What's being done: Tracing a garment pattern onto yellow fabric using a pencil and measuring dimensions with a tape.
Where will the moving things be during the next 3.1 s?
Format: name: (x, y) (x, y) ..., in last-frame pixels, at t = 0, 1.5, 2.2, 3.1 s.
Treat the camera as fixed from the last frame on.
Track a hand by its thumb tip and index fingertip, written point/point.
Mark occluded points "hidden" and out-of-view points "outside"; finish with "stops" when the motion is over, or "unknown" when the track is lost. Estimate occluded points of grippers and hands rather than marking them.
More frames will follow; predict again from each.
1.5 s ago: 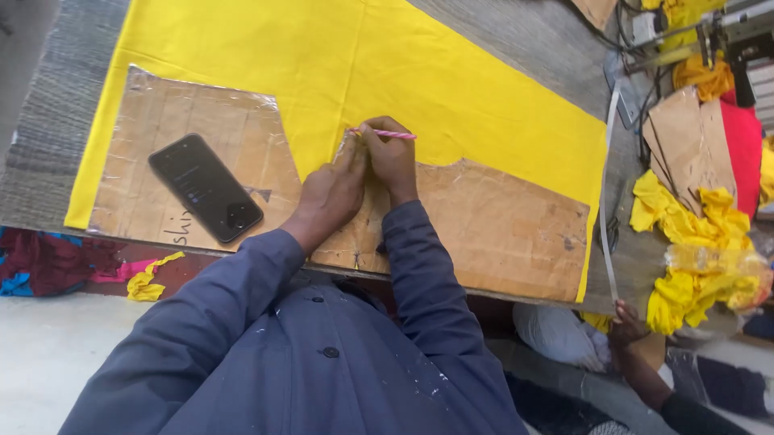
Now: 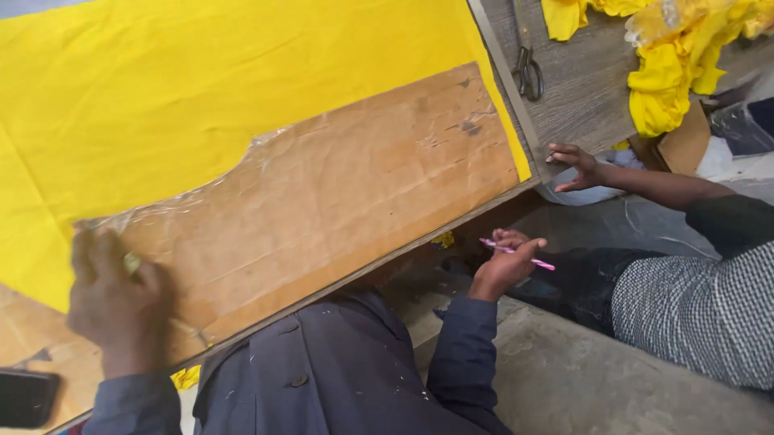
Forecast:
long brown cardboard pattern: (321, 211) (310, 216) (321, 205) (339, 193)
pink striped pencil: (518, 255) (512, 80) stops
yellow-green measuring tape: (131, 262) (139, 374) (144, 329) (166, 325)
left hand: (136, 268)/(113, 234) (76, 276)/(85, 276) (103, 256)/(93, 273) (106, 241)/(83, 256)
right hand: (539, 241)/(503, 234) (482, 93)/(496, 91) (479, 96)/(491, 102) (480, 96)/(496, 106)

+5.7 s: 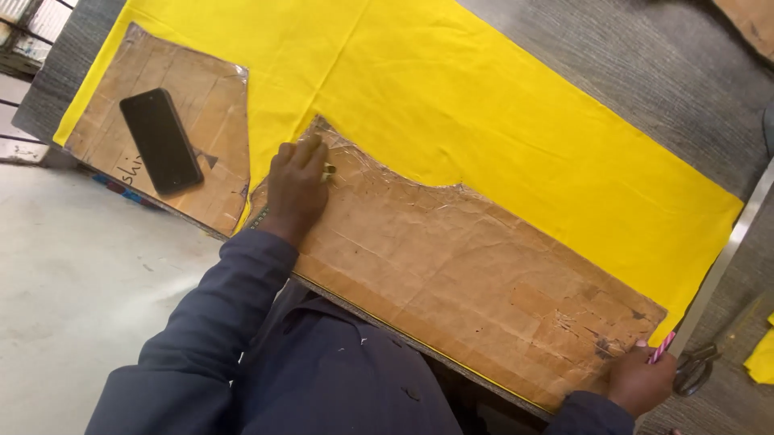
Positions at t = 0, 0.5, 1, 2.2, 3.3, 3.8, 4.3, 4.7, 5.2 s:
long brown cardboard pattern: (453, 272) (421, 256) stops
pink striped pencil: (658, 352) (629, 307) (312, 113) (315, 110) (351, 142) (401, 178) (434, 188) (448, 190) (454, 185)
left hand: (325, 163)/(328, 141) (328, 165)/(327, 137) (318, 158)/(321, 135) (319, 159)/(317, 129) (313, 165)/(317, 137) (318, 168)/(325, 137) (319, 168)/(328, 138) stops
right hand: (647, 343)/(650, 352) (590, 290)/(591, 292) (287, 100)/(290, 99) (295, 95)/(298, 93) (334, 127)/(335, 130) (390, 162)/(380, 165) (423, 172)/(413, 174) (440, 172)/(428, 173) (449, 168)/(438, 170)

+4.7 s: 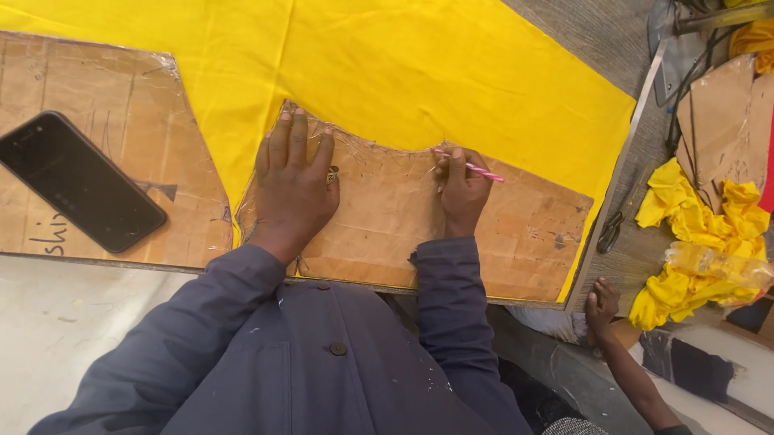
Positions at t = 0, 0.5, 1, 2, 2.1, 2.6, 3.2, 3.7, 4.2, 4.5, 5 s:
pink striped pencil: (468, 166) (473, 159) (481, 166) (511, 181) (513, 179) (569, 203) (642, 233) (633, 238) (639, 240) stops
yellow-green measuring tape: (333, 174) (331, 173) (333, 170) hidden hidden hidden hidden hidden (468, 195) stops
left hand: (326, 173)/(329, 137) (325, 171)/(327, 136) (324, 166)/(332, 142) (446, 195)/(459, 179) (446, 194)/(459, 177) (446, 193)/(458, 180) (453, 192)/(459, 178) (457, 193)/(471, 178) (465, 192)/(479, 182) (468, 191)/(481, 185) (469, 189)/(476, 179)
right hand: (457, 149)/(441, 151) (465, 143)/(450, 146) (475, 148)/(461, 149) (503, 164)/(491, 164) (508, 167)/(494, 168) (566, 190)/(554, 189) (637, 221)/(628, 217) (636, 224)/(627, 222) (638, 225)/(635, 221) (639, 228)/(635, 223) (643, 229)/(639, 226)

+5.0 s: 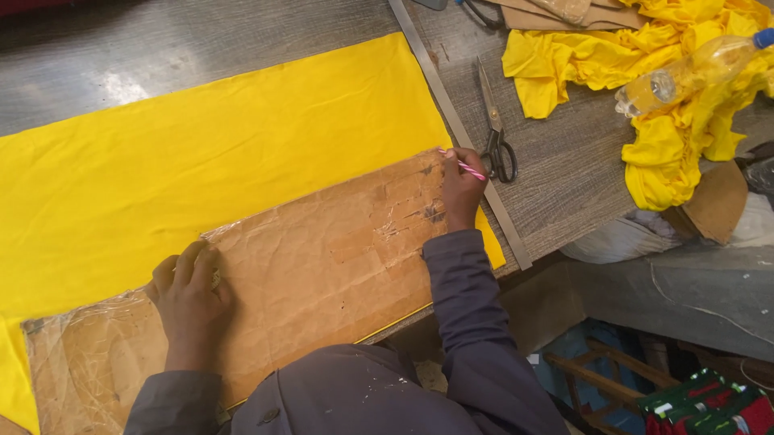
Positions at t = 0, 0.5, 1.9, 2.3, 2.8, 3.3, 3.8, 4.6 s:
pink striped pencil: (462, 164) (476, 165) (295, 368) (231, 395) outside outside outside outside
yellow-green measuring tape: (216, 279) (217, 280) (256, 354) (200, 418) outside outside outside outside
left hand: (211, 271)/(216, 255) (212, 274)/(216, 256) (235, 361)/(252, 342) outside outside outside outside outside
right hand: (454, 153)/(449, 152) (469, 152)/(464, 150) (269, 387)/(275, 369) (204, 414)/(210, 417) outside outside outside outside

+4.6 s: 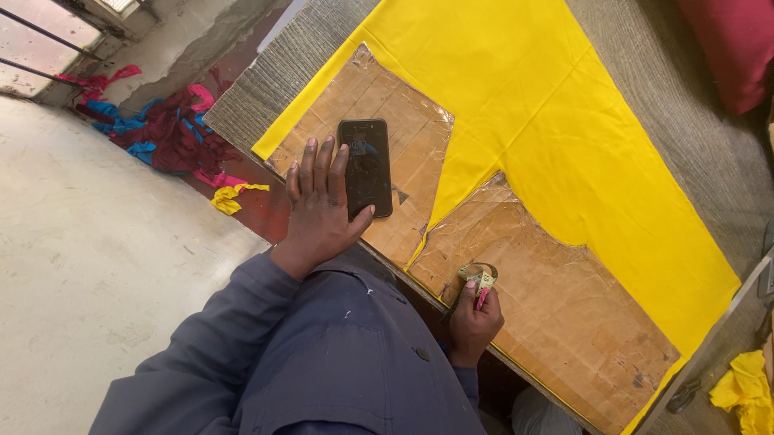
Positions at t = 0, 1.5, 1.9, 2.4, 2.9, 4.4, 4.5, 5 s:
left hand: (372, 208)/(346, 149) (372, 209)/(346, 157) (366, 208)/(352, 167) (353, 209)/(348, 178) (357, 204)/(347, 176) (354, 200)/(343, 172) (355, 200)/(342, 171) (361, 200)/(341, 163)

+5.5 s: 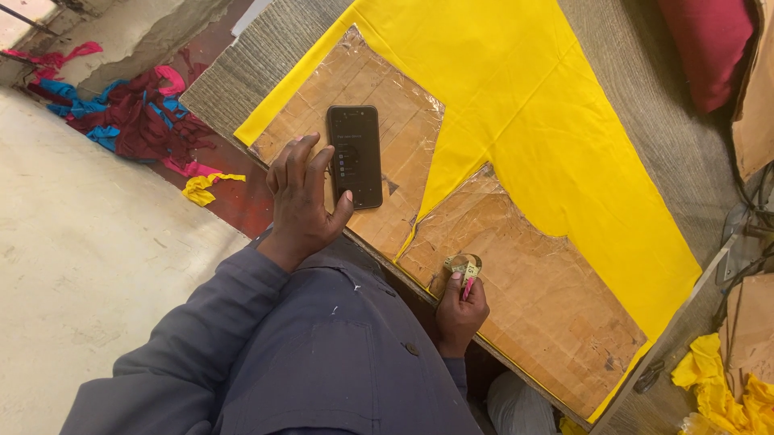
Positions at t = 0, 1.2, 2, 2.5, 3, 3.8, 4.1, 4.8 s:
pink striped pencil: (467, 290) (468, 287) (455, 281) (475, 307) (605, 389) outside outside outside
yellow-green measuring tape: (462, 267) (464, 262) (447, 262) (431, 288) (578, 342) outside outside (647, 333)
left hand: (351, 193)/(334, 150) (357, 201)/(340, 162) (357, 202)/(331, 156) (410, 312)/(423, 276) (434, 300)/(430, 298) (513, 258)/(504, 220) (494, 251)/(495, 219) (504, 231)/(492, 190)
right hand: (462, 275)/(455, 292) (463, 273)/(456, 291) (447, 278)/(442, 290) (449, 302)/(447, 308) (600, 372)/(580, 372) outside outside outside

